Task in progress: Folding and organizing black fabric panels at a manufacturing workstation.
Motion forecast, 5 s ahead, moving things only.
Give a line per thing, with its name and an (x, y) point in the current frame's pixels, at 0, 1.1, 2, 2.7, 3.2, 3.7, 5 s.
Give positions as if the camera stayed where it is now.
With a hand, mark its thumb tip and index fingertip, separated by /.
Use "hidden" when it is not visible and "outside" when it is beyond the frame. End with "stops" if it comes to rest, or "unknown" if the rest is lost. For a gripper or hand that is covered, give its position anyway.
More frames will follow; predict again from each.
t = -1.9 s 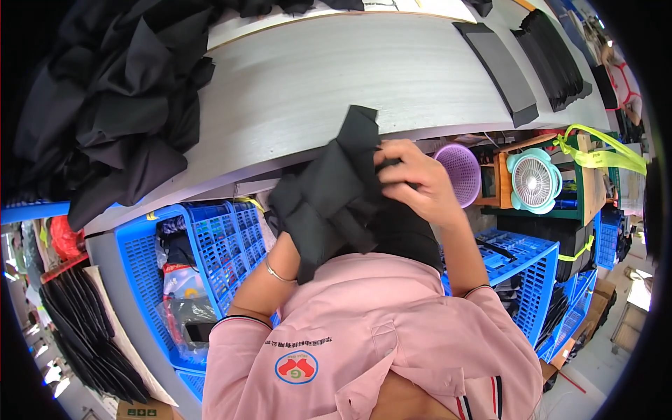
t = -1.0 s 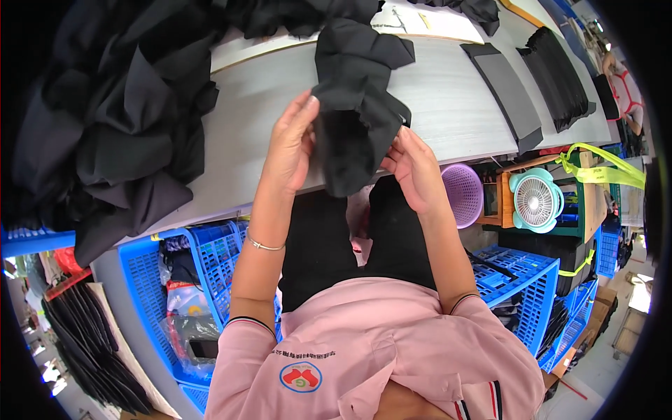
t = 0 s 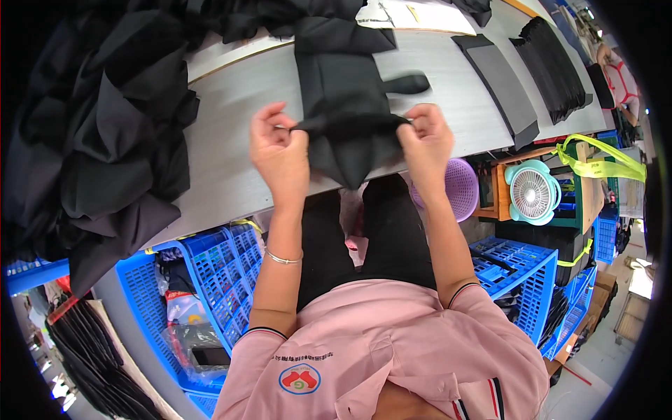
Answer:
black fabric sleeve with strap loop: (344, 97) (361, 100) (361, 100) (361, 100) (361, 100) (382, 101) (447, 180)
gray stiffener panel with black ends: (498, 88) (497, 82) (447, 165) (398, 193) (397, 193) (409, 195) (419, 232)
left hand: (309, 133)/(296, 104) (307, 145)/(284, 128) (431, 196)/(447, 192) (417, 192)/(413, 166) (336, 165)/(331, 149) (399, 189)/(405, 180) (399, 228)/(428, 203)
right hand: (399, 128)/(402, 117) (488, 100)/(505, 93) (445, 225)/(449, 215) (445, 262)/(458, 242) (418, 233)/(420, 210) (398, 195)/(404, 171) (448, 176)/(427, 162)

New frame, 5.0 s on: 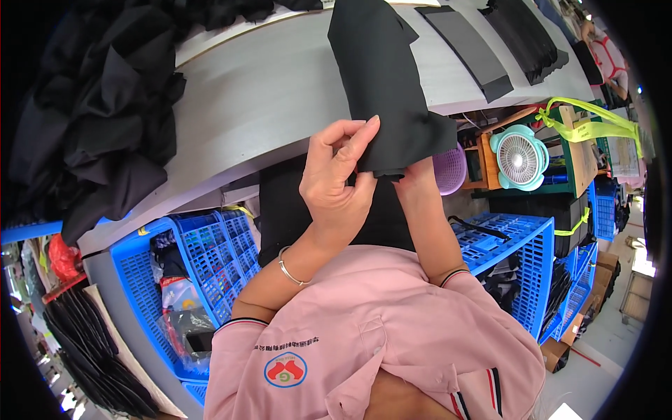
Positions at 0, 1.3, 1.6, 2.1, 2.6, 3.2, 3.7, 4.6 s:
black fabric sleeve with strap loop: (383, 89) (361, 76) (355, 72) (348, 88) (369, 106) (346, 154) (350, 166) (337, 152)
left hand: (361, 161)/(376, 121) (324, 158)/(326, 140) (345, 162)/(352, 161) (353, 185)/(355, 183) (308, 171)/(312, 170) (323, 159)/(331, 148) (330, 163)/(328, 150) (308, 157)/(300, 136)
right hand: (408, 115)/(386, 105) (354, 133)/(352, 119) (339, 145)/(334, 135) (339, 171)/(337, 159) (347, 183)/(348, 174) (425, 138)/(415, 138) (376, 145)/(378, 151) (353, 179)/(360, 173)

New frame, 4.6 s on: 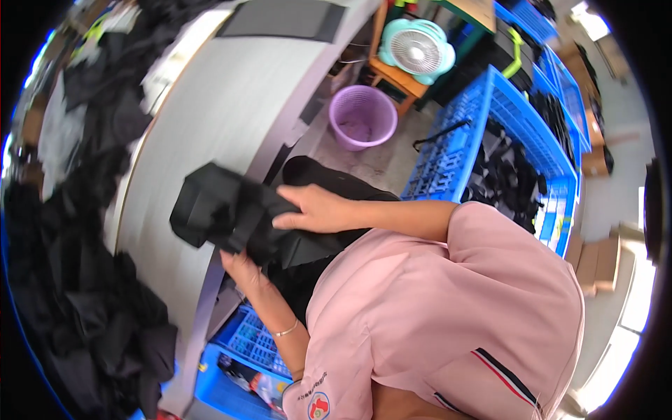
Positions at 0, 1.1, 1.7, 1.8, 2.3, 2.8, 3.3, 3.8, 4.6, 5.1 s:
black fabric sleeve with strap loop: (247, 215) (527, 136) hidden hidden hidden hidden hidden hidden hidden hidden
black fabric sleeve with strap loop: (116, 129) (116, 129) (116, 129) (106, 122) (163, 142) (163, 178) (246, 181) (289, 211) (225, 158) (184, 241)
left hand: (242, 230)/(226, 217) (283, 198)/(280, 187) (159, 137)/(138, 129) (148, 126)/(116, 124) (219, 161)/(195, 168) (210, 179)/(206, 174) (328, 219)/(312, 206) (217, 200)/(214, 198) (256, 202)/(255, 195) (133, 219)/(139, 211)
right hand: (279, 219)/(284, 207) (517, 151)/(514, 147) (333, 168)/(323, 150) (318, 187)/(303, 173) (262, 160)/(245, 151) (246, 186)/(233, 183) (202, 146)/(201, 133) (227, 175)/(222, 168) (222, 152)/(215, 137) (262, 238)/(250, 232)

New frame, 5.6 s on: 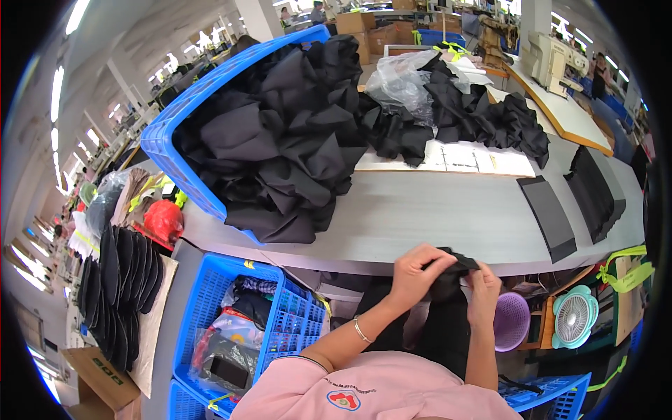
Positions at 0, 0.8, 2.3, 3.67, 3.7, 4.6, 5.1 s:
black fabric sleeve with strap loop: (449, 275) (447, 314) (427, 279) (414, 245) (416, 241) (453, 205) (446, 197)
left hand: (446, 258)/(445, 256) (473, 272)/(476, 267) (446, 271)/(455, 251) (386, 268)/(399, 261) (390, 258)/(402, 251) (437, 229)/(442, 223) (425, 209)/(418, 197)
right hand: (471, 269)/(471, 258) (412, 323)/(410, 320) (472, 270)/(488, 247) (463, 266)/(465, 266) (467, 251)/(469, 254) (450, 239)/(452, 235) (483, 223)/(486, 216)

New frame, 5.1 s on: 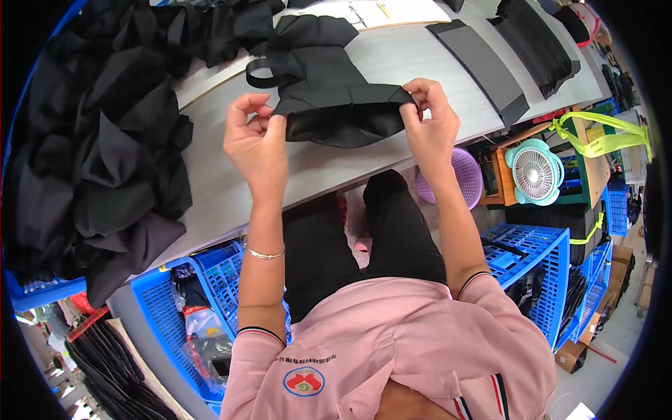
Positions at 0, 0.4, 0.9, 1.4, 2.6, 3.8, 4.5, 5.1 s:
black fabric sleeve with strap loop: (326, 84) (320, 93) (338, 89) (335, 103) (335, 103) (318, 89) (379, 115) (406, 122)
gray stiffener panel with black ends: (480, 70) (480, 70) (480, 70) (480, 64) (426, 210) (382, 190) (391, 207) (412, 205)
left hand: (298, 113)/(281, 101) (305, 140)/(284, 113) (327, 117)/(328, 100) (341, 133)/(314, 91) (418, 224)/(446, 189) (305, 149)/(305, 129) (366, 233)/(382, 198) (362, 204)/(373, 190)
right hand: (402, 100)/(403, 90) (379, 119)/(386, 91) (350, 168)/(347, 148) (482, 84)/(494, 76) (444, 258)/(446, 257) (409, 219)/(410, 191) (395, 162)/(388, 149) (420, 160)/(409, 147)

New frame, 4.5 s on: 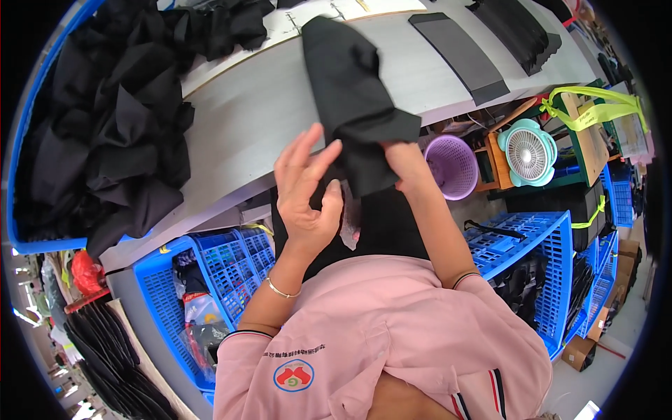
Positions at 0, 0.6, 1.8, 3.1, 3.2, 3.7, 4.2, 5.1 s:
black fabric sleeve with strap loop: (352, 89) (371, 88) (353, 103) (355, 115) (356, 116) (373, 87) (352, 85) (325, 84)
gray stiffener panel with black ends: (370, 173) (386, 171) (371, 193) (380, 183) (379, 182) hidden hidden hidden
left hand: (336, 185)/(343, 145) (335, 163)/(341, 145) (346, 164)/(341, 142) (356, 193)/(356, 162) (359, 192)/(356, 161) (328, 180)/(313, 155) (329, 158)/(338, 151) (349, 162)/(356, 163)
right hand: (368, 128)/(364, 121) (391, 124)/(382, 116) (377, 136)/(368, 129) (388, 130)/(374, 129) (387, 129)/(373, 129) (365, 138)/(364, 120) (355, 137)/(351, 119) (316, 132)/(324, 126)

